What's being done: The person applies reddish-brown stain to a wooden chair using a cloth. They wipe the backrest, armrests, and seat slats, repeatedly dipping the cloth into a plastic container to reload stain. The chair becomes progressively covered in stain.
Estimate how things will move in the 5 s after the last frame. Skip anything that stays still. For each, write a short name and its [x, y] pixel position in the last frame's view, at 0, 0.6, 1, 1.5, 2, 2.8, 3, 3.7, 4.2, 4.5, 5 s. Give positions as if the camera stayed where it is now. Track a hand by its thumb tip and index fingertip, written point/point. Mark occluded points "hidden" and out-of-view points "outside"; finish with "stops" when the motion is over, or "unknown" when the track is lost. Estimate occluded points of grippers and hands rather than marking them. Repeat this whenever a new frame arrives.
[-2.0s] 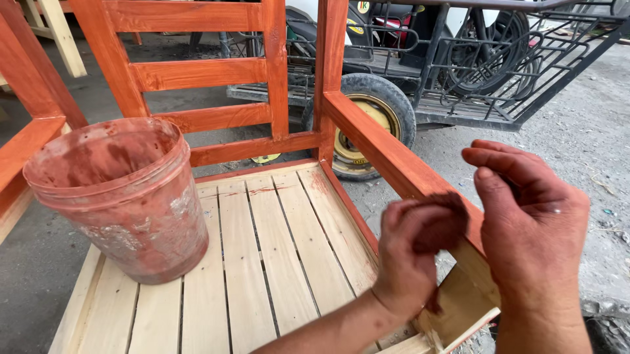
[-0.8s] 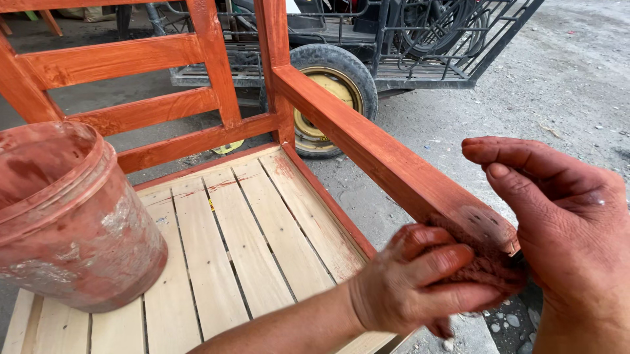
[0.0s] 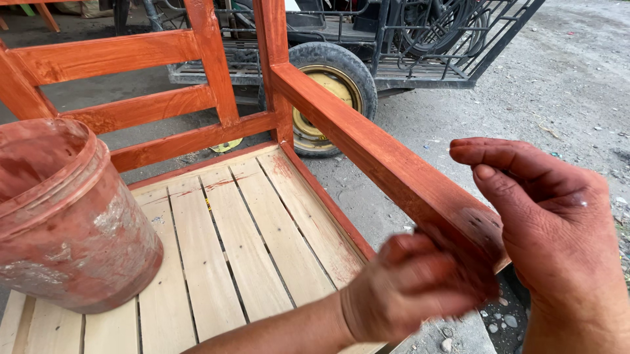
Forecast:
stain-soaked reddish-brown cloth: [463, 267] [432, 290] [454, 269] [451, 261] [450, 263] [413, 292] [389, 278] [369, 272] [335, 224] [287, 165] [276, 155]
left hand: [454, 303]/[474, 290] [421, 332]/[434, 320] [443, 301]/[456, 300] [430, 296]/[445, 293] [430, 297]/[447, 297] [394, 322]/[409, 319] [385, 302]/[399, 292] [367, 270]/[379, 255] [344, 239]/[335, 231] [290, 170]/[292, 158] [283, 162]/[283, 152]
right hand: [480, 171]/[467, 151] [471, 172]/[455, 153] [453, 187]/[433, 172] [453, 189]/[432, 175] [437, 188]/[420, 177] [411, 186]/[399, 175] [414, 189]/[401, 178] [403, 192]/[384, 183] [345, 191]/[331, 177] [331, 208]/[320, 199] [331, 224]/[319, 216]

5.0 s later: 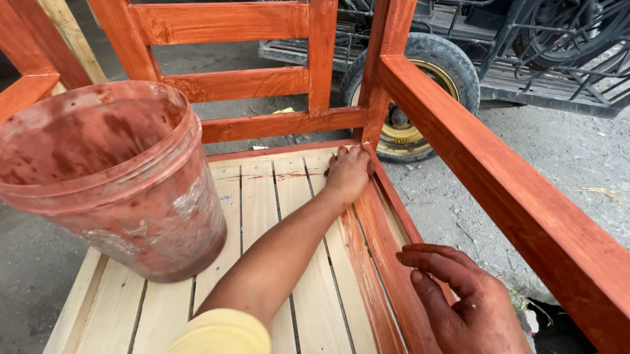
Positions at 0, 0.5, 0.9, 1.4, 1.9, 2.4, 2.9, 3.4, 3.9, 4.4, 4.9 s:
stain-soaked reddish-brown cloth: [358, 162] [354, 214] [350, 155] [350, 165] [345, 162] [393, 264] [378, 220] [368, 191] [384, 217] [342, 144] [362, 177]
left hand: [364, 172]/[366, 161] [396, 243]/[397, 223] [361, 163]/[369, 160] [364, 185]/[375, 170] [366, 177]/[375, 171] [421, 317]/[430, 309] [398, 250]/[397, 239] [374, 206]/[386, 186] [396, 236]/[396, 224] [366, 151]/[365, 140] [373, 192]/[382, 188]
right hand: [415, 277]/[401, 261] [382, 243]/[376, 215] [390, 249]/[385, 228] [392, 242]/[387, 222] [429, 241]/[419, 222] [428, 241]/[416, 222] [445, 242]/[435, 224] [442, 243]/[429, 225] [440, 238]/[428, 221] [435, 245]/[425, 231] [444, 237]/[433, 219]

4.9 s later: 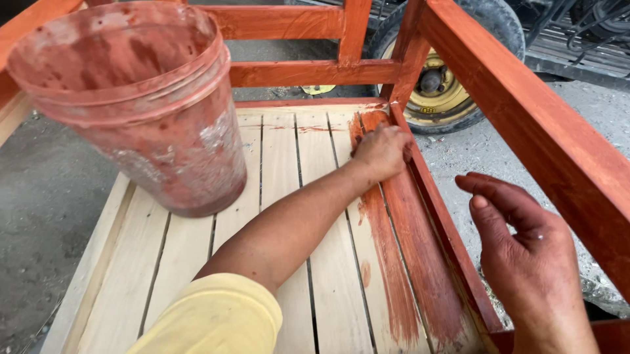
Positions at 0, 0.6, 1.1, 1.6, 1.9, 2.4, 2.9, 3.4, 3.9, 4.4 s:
stain-soaked reddish-brown cloth: [386, 141] [421, 266] [431, 331] [476, 326] [433, 336] [466, 337] [467, 343] [478, 335] [370, 184] [419, 269]
left hand: [396, 157]/[405, 154] [435, 300]/[448, 288] [461, 348]/[472, 349] [474, 345]/[478, 334] [444, 345]/[454, 347] [457, 347]/[472, 341] [449, 350]/[471, 346] [473, 350]/[492, 339] [387, 171]/[374, 156] [392, 302]/[421, 273]
right hand: [473, 199]/[463, 181] [479, 198]/[465, 182] [483, 205]/[467, 190] [483, 214]/[469, 198] [492, 211]/[475, 194] [487, 215]/[473, 198] [481, 219]/[469, 200] [464, 218]/[455, 198] [454, 205]/[442, 189] [431, 196]/[423, 182]

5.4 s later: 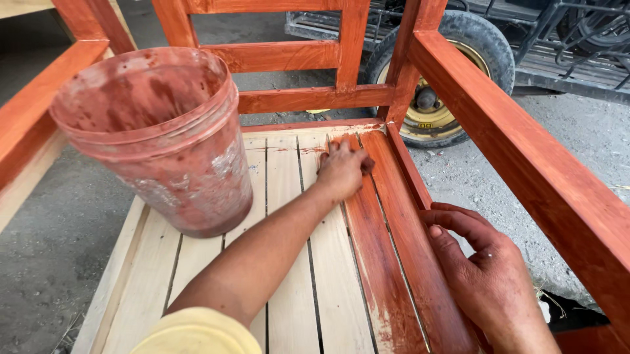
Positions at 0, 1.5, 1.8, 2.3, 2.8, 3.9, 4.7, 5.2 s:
stain-soaked reddish-brown cloth: [349, 160] [394, 311] [337, 320] [295, 311] [209, 260] [245, 212] [263, 151] [274, 115]
red-stained plastic bucket: [165, 143] [165, 143] [165, 143] [165, 143] [187, 148] [216, 228] [222, 185] [232, 149]
left hand: [355, 183]/[369, 166] [394, 335]/[427, 323] [329, 343]/[349, 326] [294, 334]/[307, 312] [175, 241]/[196, 228] [241, 171]/[234, 152] [299, 154]/[294, 158] [290, 134]/[289, 147]
right hand: [435, 230]/[426, 222] [376, 232]/[363, 220] [328, 231]/[317, 218] [258, 162]/[261, 142] [221, 56]/[224, 72] [261, 155]/[254, 128] [277, 137]/[275, 112] [284, 99]/[287, 86]

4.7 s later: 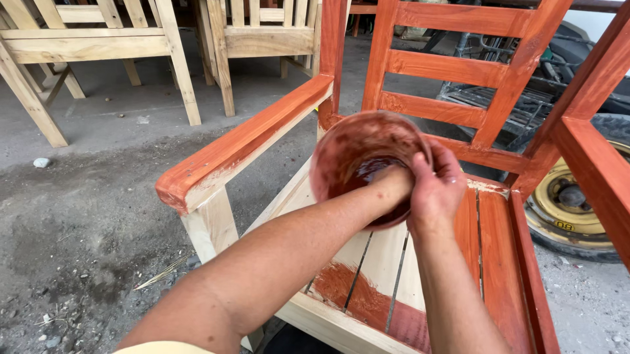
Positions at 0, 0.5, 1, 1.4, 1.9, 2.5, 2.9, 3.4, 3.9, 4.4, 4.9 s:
stain-soaked reddish-brown cloth: [398, 168] [415, 147] [411, 135] [338, 174] [327, 215] [336, 191] [342, 176] [343, 167] [305, 210] [321, 179] [334, 162]
red-stained plastic bucket: [370, 171] [383, 155] [413, 163] [486, 177] [483, 187] stops
left hand: [423, 184]/[416, 188] [423, 164]/[417, 176] [429, 119]/[415, 108] [341, 160]/[341, 168] [344, 223]/[350, 202] [329, 222]/[316, 199] [316, 223]/[302, 211] [308, 229]/[300, 210] [297, 229]/[295, 216] [308, 250]/[309, 234] [301, 260]/[309, 254]
right hand: [417, 156]/[422, 140] [431, 134]/[436, 127] [467, 133]/[468, 132] [552, 147]/[570, 134] unknown

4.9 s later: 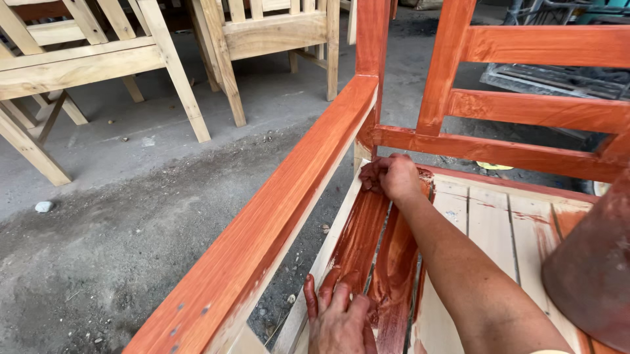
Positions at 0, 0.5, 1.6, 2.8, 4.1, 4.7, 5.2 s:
stain-soaked reddish-brown cloth: [374, 175] [349, 227] [374, 171] [374, 166] [347, 208] [351, 193] [303, 279]
left hand: [356, 327]/[364, 316] [369, 306]/[372, 291] [376, 313]/[375, 313] [390, 319]/[386, 314] [373, 302]/[367, 282] [363, 295]/[358, 269] [371, 278]/[376, 262]
right hand: [382, 173]/[376, 169] [362, 247]/[357, 237] [375, 173]/[376, 170] [374, 169]/[366, 165] [356, 220]/[341, 210] [352, 201]/[343, 199] [381, 265]/[364, 245]

